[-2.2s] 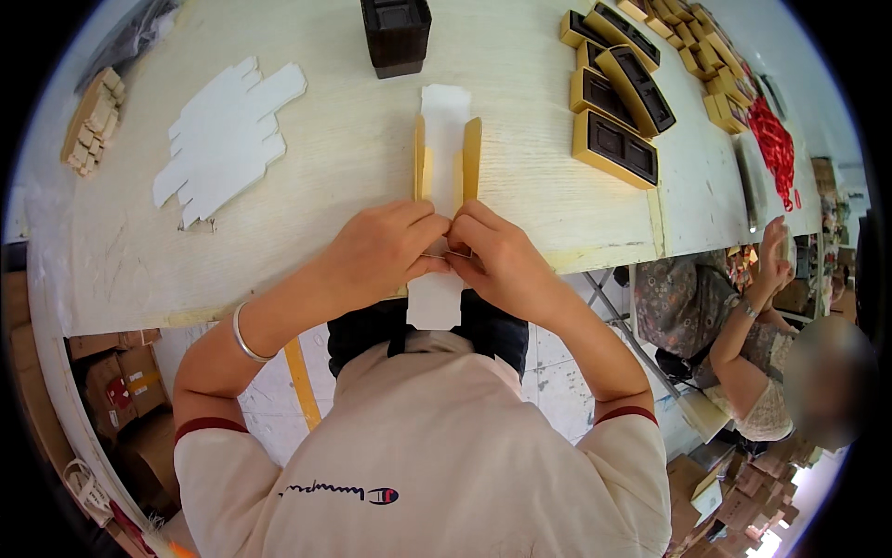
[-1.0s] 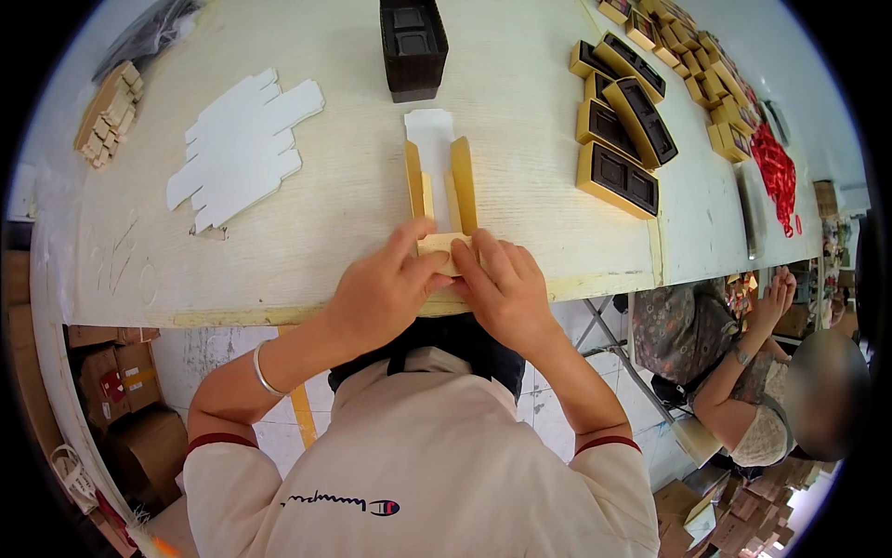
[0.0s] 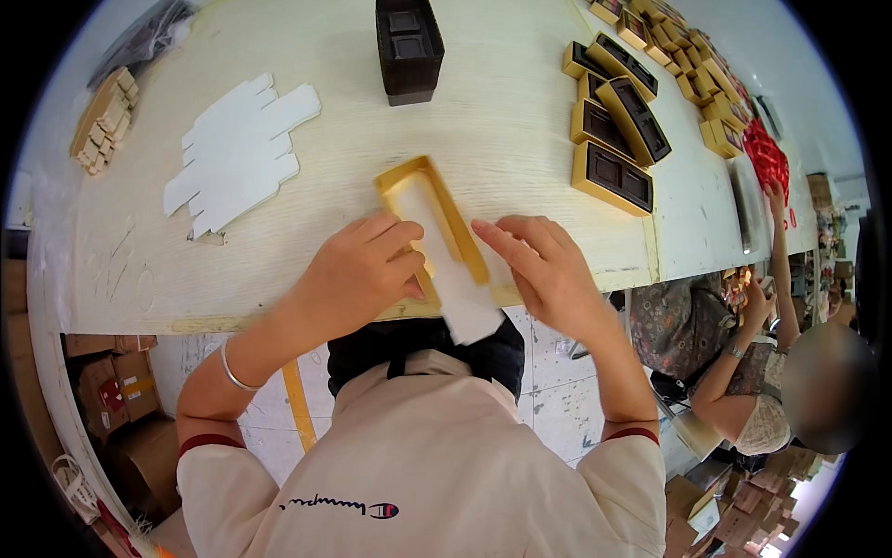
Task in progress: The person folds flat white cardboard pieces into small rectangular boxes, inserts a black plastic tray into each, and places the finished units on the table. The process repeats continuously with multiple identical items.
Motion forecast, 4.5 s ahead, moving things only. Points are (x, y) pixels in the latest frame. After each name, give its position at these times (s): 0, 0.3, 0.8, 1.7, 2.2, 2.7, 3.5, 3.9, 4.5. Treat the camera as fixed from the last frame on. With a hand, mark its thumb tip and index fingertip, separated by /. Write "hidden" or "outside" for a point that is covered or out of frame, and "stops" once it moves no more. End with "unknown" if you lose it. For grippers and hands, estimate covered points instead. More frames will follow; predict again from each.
gold and white cardboard box: (436, 240) (436, 245) (422, 225) (426, 212) (448, 218) (426, 226) (420, 177) (426, 204) (405, 191)
black plastic tray: (408, 31) (408, 31) (408, 31) (408, 31) (408, 31) (408, 31) (501, 38) (437, 174) (408, 182)
left hand: (412, 294)/(414, 265) (410, 302)/(410, 271) (417, 281)/(416, 277) (417, 273)/(418, 260) (414, 277)/(411, 271) (406, 282)/(391, 262) (385, 220)/(383, 145) (387, 223)/(396, 148) (409, 225)/(412, 147)
right hand: (503, 272)/(472, 234) (484, 288)/(470, 275) (463, 303)/(441, 272) (447, 274)/(444, 257) (458, 173)/(452, 150) (449, 96)/(454, 76) (578, 39)/(570, 60) (500, 154)/(504, 177) (452, 204)/(446, 183)

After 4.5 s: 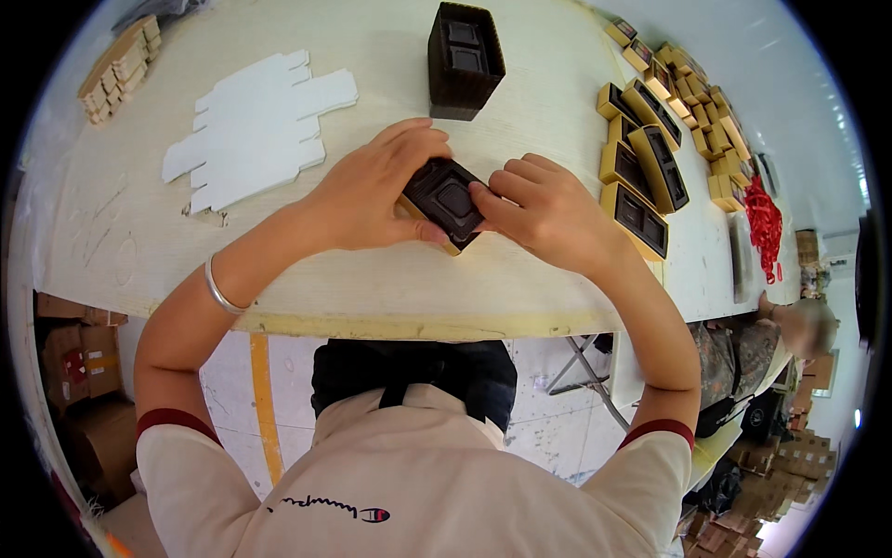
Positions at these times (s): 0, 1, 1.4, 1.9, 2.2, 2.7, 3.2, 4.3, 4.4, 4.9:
gold and white cardboard box: (438, 204) (432, 200) (463, 221) (659, 195) (649, 199) stops
black plastic tray: (442, 194) (435, 193) (468, 215) (671, 190) (661, 193) stops
gold and white cardboard box: (258, 130) (258, 130) (258, 130) (258, 130) (258, 130) (257, 122) (218, 101) (433, 217) (436, 214) (430, 276)
left hand: (431, 240)/(450, 158) (435, 239)/(457, 158) (457, 288)/(481, 166) unknown
right hand: (484, 225)/(483, 201) (463, 258)/(457, 195) (481, 272)/(486, 205) (642, 226)/(665, 195) (527, 168)/(520, 136) (501, 176)/(495, 160) (501, 177)/(495, 156) (487, 270)/(481, 254) (477, 254)/(474, 239) (501, 310)/(485, 256)

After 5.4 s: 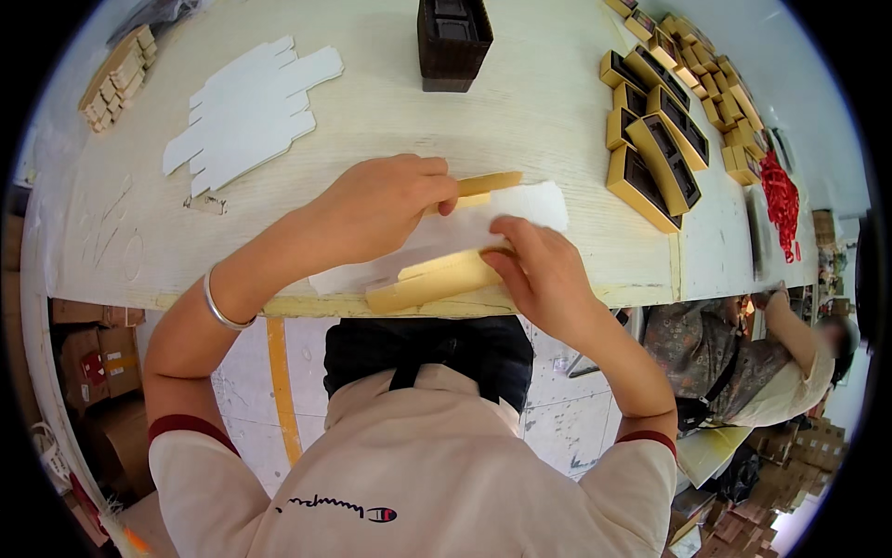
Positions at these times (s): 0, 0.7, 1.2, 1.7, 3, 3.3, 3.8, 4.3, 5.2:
gold and white cardboard box: (443, 240) (438, 234) (447, 232) (483, 216) (468, 201) (467, 198) (479, 210) (461, 225) (464, 211)
left hand: (421, 207)/(434, 209) (419, 296)/(411, 281) (387, 202)/(423, 155) (433, 295)/(465, 263) (469, 267)/(472, 221) (460, 272)/(451, 266) (447, 257)/(463, 225) (411, 288)/(430, 258) (460, 285)/(465, 243)
right hand: (492, 273)/(495, 253) (481, 291)/(478, 273) (506, 257)/(505, 250) (498, 281)/(505, 269) (491, 277)/(489, 253) (483, 281)/(481, 261) (496, 271)/(500, 255) (497, 284)/(495, 266) (484, 300)/(487, 277)

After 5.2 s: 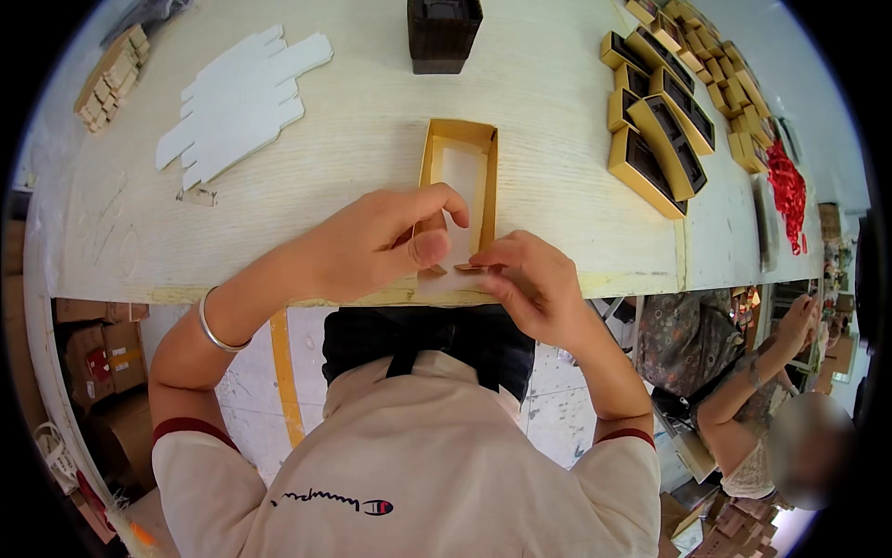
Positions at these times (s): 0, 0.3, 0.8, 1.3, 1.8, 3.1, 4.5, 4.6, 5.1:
gold and white cardboard box: (457, 195) (456, 170) (463, 159) (465, 159) (480, 189) (460, 154) (438, 183) (435, 181) (414, 194)
black plastic tray: (445, 11) (445, 11) (445, 11) (445, 11) (445, 11) (445, 11) (440, 177) (436, 177) (413, 188)
left hand: (451, 272)/(458, 228) (451, 235)/(456, 190) (460, 216)/(476, 164) (451, 228)/(449, 220) (433, 263)/(418, 231) (407, 189)/(430, 108) (433, 253)/(466, 132) (428, 251)/(461, 133) (412, 243)/(436, 145)
right hand: (479, 287)/(480, 264) (476, 247)/(484, 212) (488, 245)/(495, 186) (497, 233)/(481, 208) (529, 166)/(525, 135) (657, 109)/(634, 112) (516, 217)/(474, 178) (510, 216)/(475, 180) (436, 265)/(453, 164)

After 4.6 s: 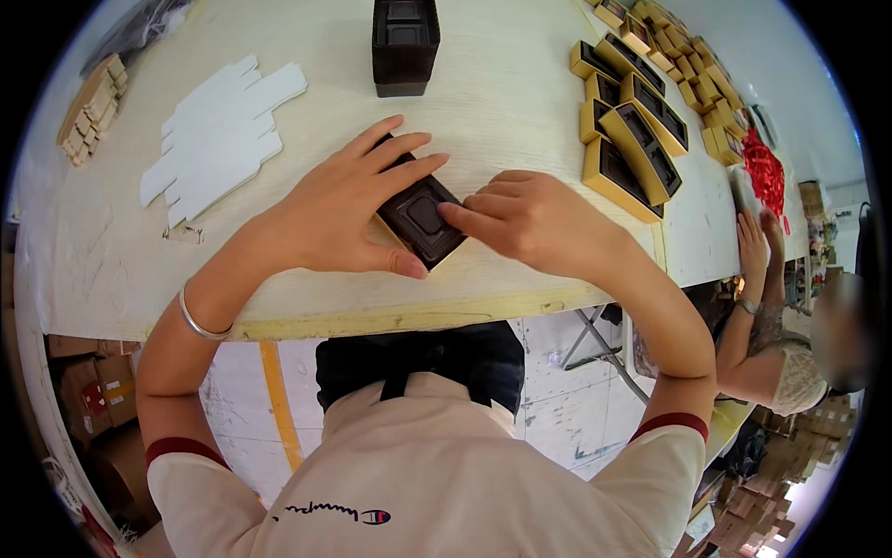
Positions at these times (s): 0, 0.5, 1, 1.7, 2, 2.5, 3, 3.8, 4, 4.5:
gold and white cardboard box: (413, 209) (392, 224) (637, 118) stops
black plastic tray: (414, 204) (392, 217) (647, 107) stops
gold and white cardboard box: (220, 139) (220, 139) (220, 139) (215, 142) (203, 150) (391, 258) (402, 255) (395, 269) (415, 269) (419, 256)
left hand: (411, 278)/(435, 159) (395, 270)/(412, 172) outside (229, 214)/(212, 169) (186, 180)/(186, 160) (386, 297)/(388, 285) (387, 339)/(383, 313) (356, 242)/(370, 232) (382, 227)/(398, 227) (404, 220)/(412, 219)
right hand: (488, 237)/(452, 205) (420, 290)/(430, 191) (670, 159)/(672, 129) (497, 153)/(486, 111) (499, 158)/(486, 119) (443, 351)/(447, 324) (444, 327)/(434, 297) (481, 321)/(455, 257) (482, 343)/(465, 313) (449, 330)/(440, 291)

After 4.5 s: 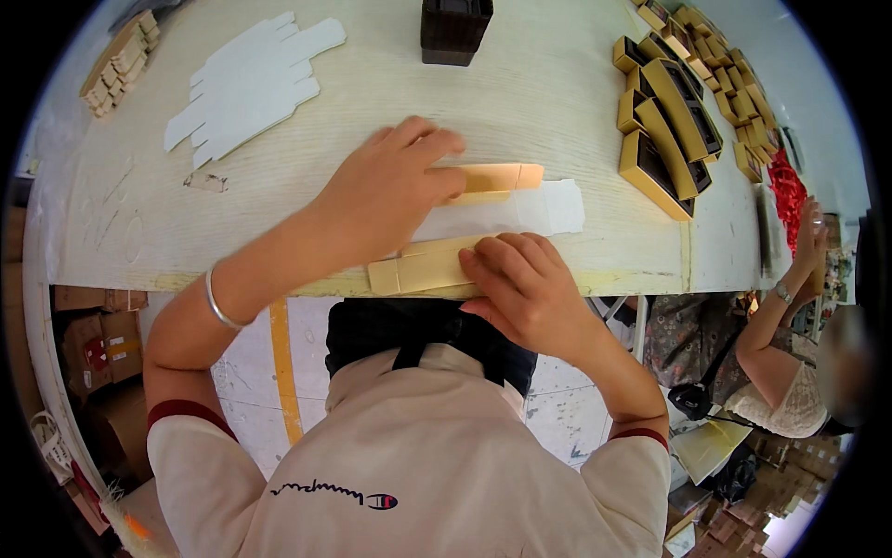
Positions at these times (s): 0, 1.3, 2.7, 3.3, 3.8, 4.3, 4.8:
gold and white cardboard box: (453, 223) (490, 204) (479, 190) (477, 178) (470, 178) (474, 200) (475, 195)
left hand: (441, 185)/(450, 184) (430, 298)/(462, 262) (459, 263)/(456, 255) (442, 262)/(458, 223) (460, 251)/(455, 228) (463, 281)/(457, 260) (460, 247)/(464, 227)
right hand: (473, 303)/(470, 261) (496, 275)/(506, 268) (486, 272)/(482, 248) (509, 262)/(501, 224) (493, 245)/(499, 230) (491, 297)/(486, 275) (494, 261)/(482, 238)

